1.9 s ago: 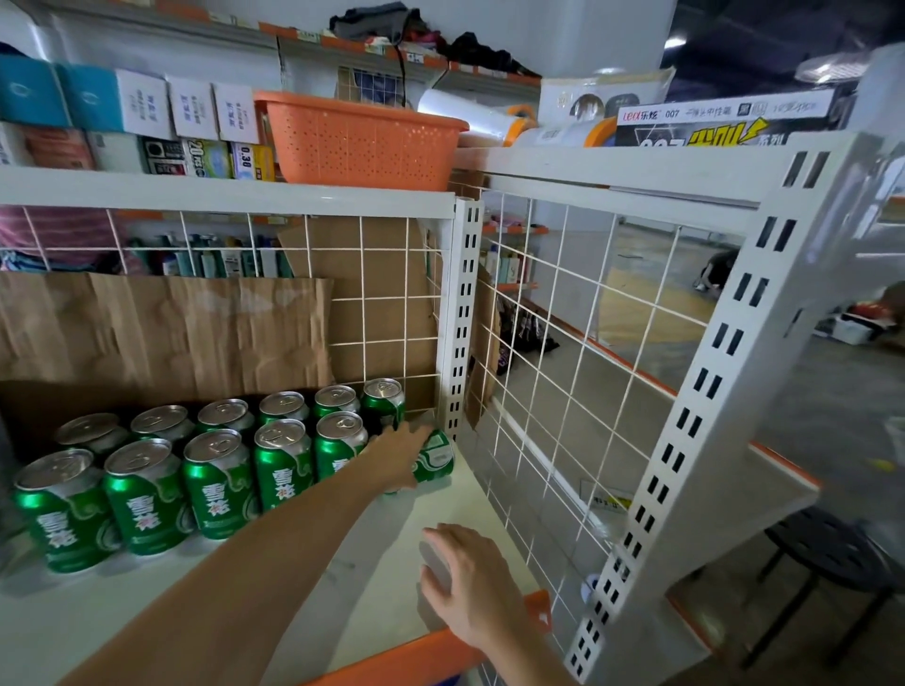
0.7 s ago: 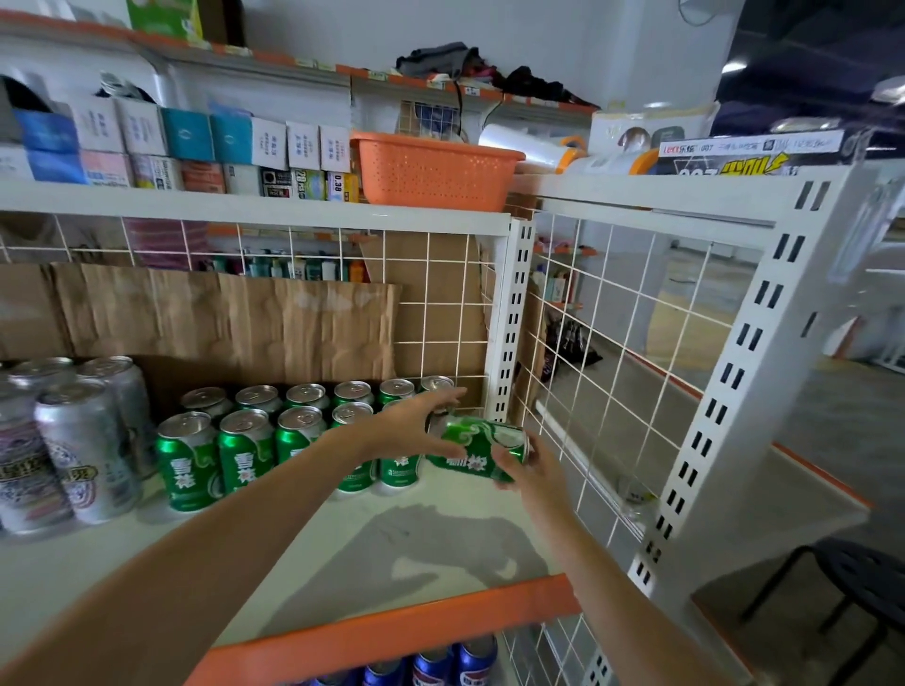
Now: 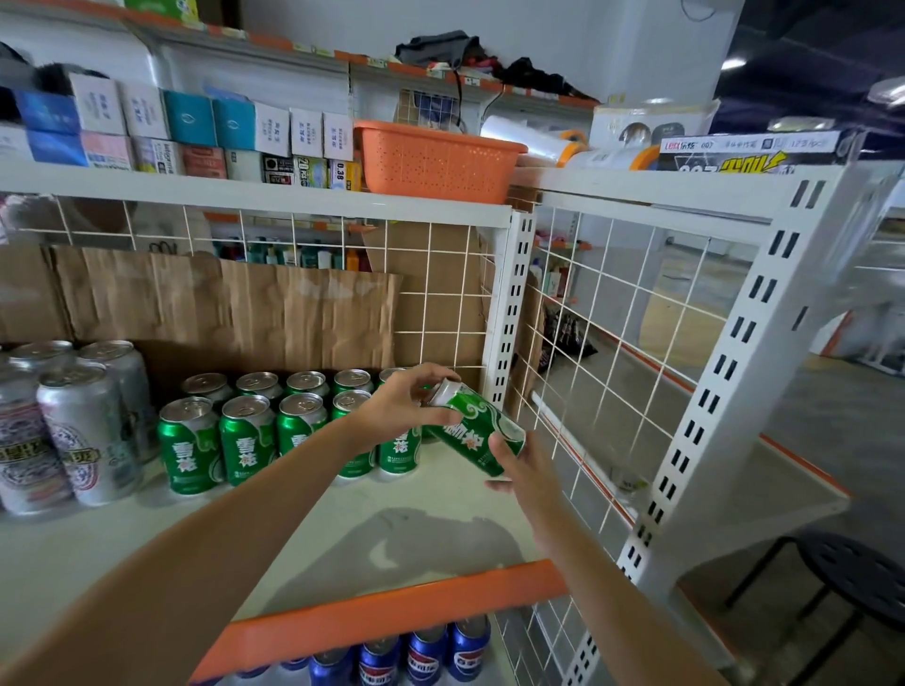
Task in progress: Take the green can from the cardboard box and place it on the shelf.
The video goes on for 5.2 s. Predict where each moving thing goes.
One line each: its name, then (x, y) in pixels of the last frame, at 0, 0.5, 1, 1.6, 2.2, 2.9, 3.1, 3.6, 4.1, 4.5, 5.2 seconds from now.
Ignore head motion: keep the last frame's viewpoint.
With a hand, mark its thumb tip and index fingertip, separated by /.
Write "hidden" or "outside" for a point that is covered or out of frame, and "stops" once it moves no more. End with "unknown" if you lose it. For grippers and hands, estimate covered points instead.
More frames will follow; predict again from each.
green beer can: (475, 429) (470, 452) (469, 454) (441, 464) (452, 443) (445, 424) stops
left hand: (453, 422)/(456, 386) (481, 419)/(477, 387) (471, 416)/(465, 376) (360, 539)/(344, 497) (355, 548)/(345, 502) (347, 543)/(347, 500) (347, 543)/(347, 499) (344, 544)/(346, 502) (342, 544)/(346, 502) (345, 541)/(343, 497) (313, 601)/(293, 521)
right hand: (479, 432)/(495, 423) (455, 491)/(477, 424) (448, 496)/(471, 443) (427, 507)/(449, 460) (437, 478)/(464, 432) (431, 459)/(457, 416) (432, 458)/(456, 415) (400, 460)/(472, 412) (396, 456)/(472, 415) (409, 473)/(463, 430) (406, 607)/(431, 511)

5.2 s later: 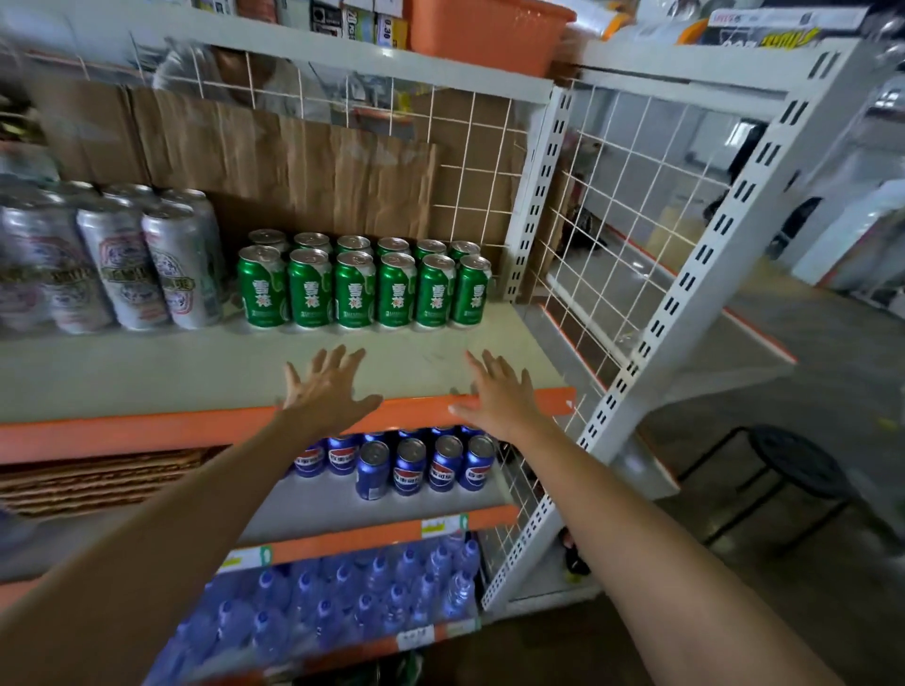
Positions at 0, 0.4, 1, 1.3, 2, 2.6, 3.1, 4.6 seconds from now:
left hand: (383, 392)/(362, 341) (372, 503)/(337, 439) outside outside outside outside outside outside
right hand: (449, 405)/(467, 344) (454, 507)/(459, 425) outside/(239, 637) outside outside outside outside outside

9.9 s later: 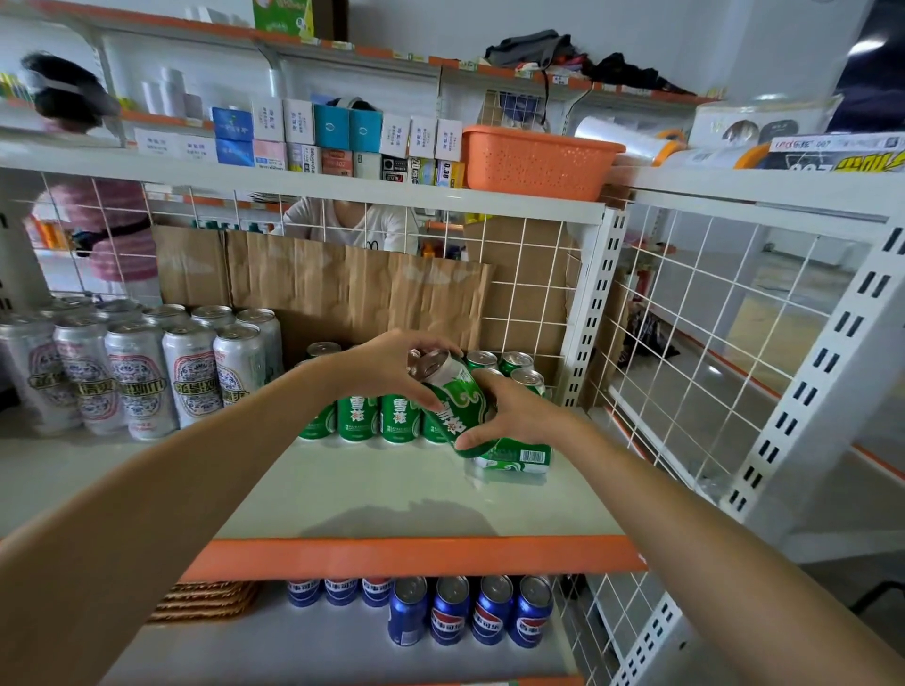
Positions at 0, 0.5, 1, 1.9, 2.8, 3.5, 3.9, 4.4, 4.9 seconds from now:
green beer can: (455, 400) (459, 403) (453, 399) (394, 411) (299, 450) (295, 455) (296, 445) (300, 430) (300, 428)
left hand: (441, 407)/(461, 358) (456, 399)/(473, 341) (464, 370)/(459, 333) (408, 387)/(405, 361) (308, 444)/(311, 406) (307, 451)/(312, 398) (301, 446)/(316, 397) (303, 429)/(319, 381) (303, 428)/(317, 378)
right hand: (452, 445)/(452, 385) (447, 440)/(452, 390) (444, 437)/(450, 391) (422, 471)/(433, 413) (405, 513)/(418, 470) (407, 514)/(419, 478) (409, 514)/(419, 478) (402, 511)/(417, 477) (412, 512)/(417, 475)

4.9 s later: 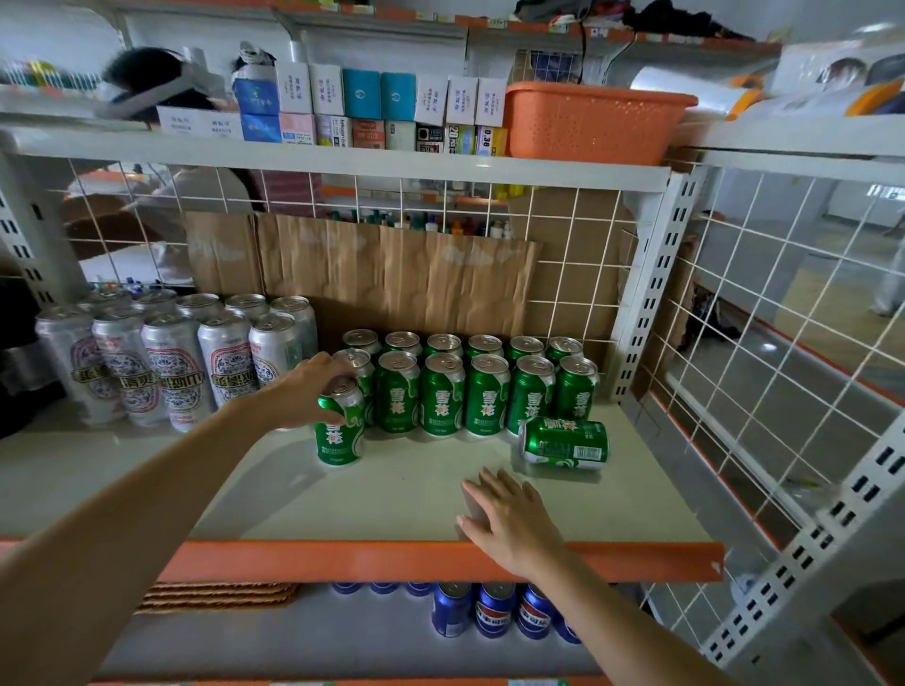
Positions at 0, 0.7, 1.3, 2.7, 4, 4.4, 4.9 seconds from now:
green beer can: (564, 443) (564, 443) (564, 443) (502, 437) (478, 455) (484, 449) (464, 456)
left hand: (342, 422)/(355, 370) (416, 511)/(411, 452) (409, 513)/(407, 464) (457, 470)/(429, 414) (470, 452)/(485, 378) (486, 410)/(475, 368) (484, 424)/(469, 393)
right hand: (463, 516)/(462, 471) (462, 512)/(464, 474) (498, 480)/(499, 436) (500, 480)/(531, 422) (460, 505)/(473, 439) (438, 489)/(485, 437) (447, 504)/(478, 431)

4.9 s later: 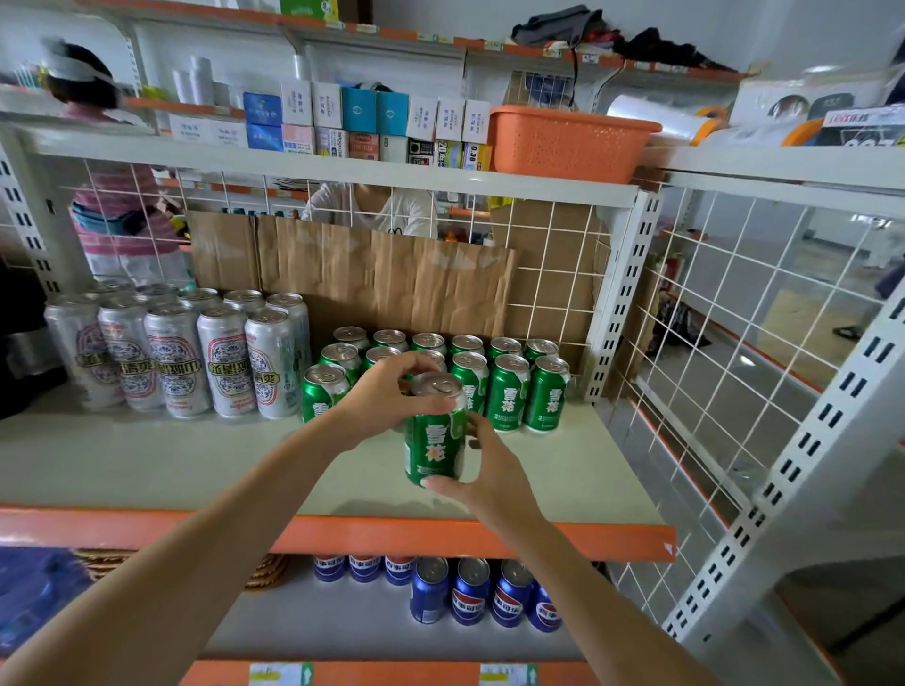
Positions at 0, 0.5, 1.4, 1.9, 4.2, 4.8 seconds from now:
green beer can: (434, 430) (398, 427) (391, 426) (373, 410) (335, 475) hidden
left hand: (456, 406)/(444, 379) (416, 413)/(410, 384) (403, 409)/(408, 379) (385, 393)/(396, 365) outside outside
right hand: (421, 479)/(453, 416) (455, 503)/(474, 452) (467, 499)/(474, 456) (468, 497)/(474, 458) outside outside

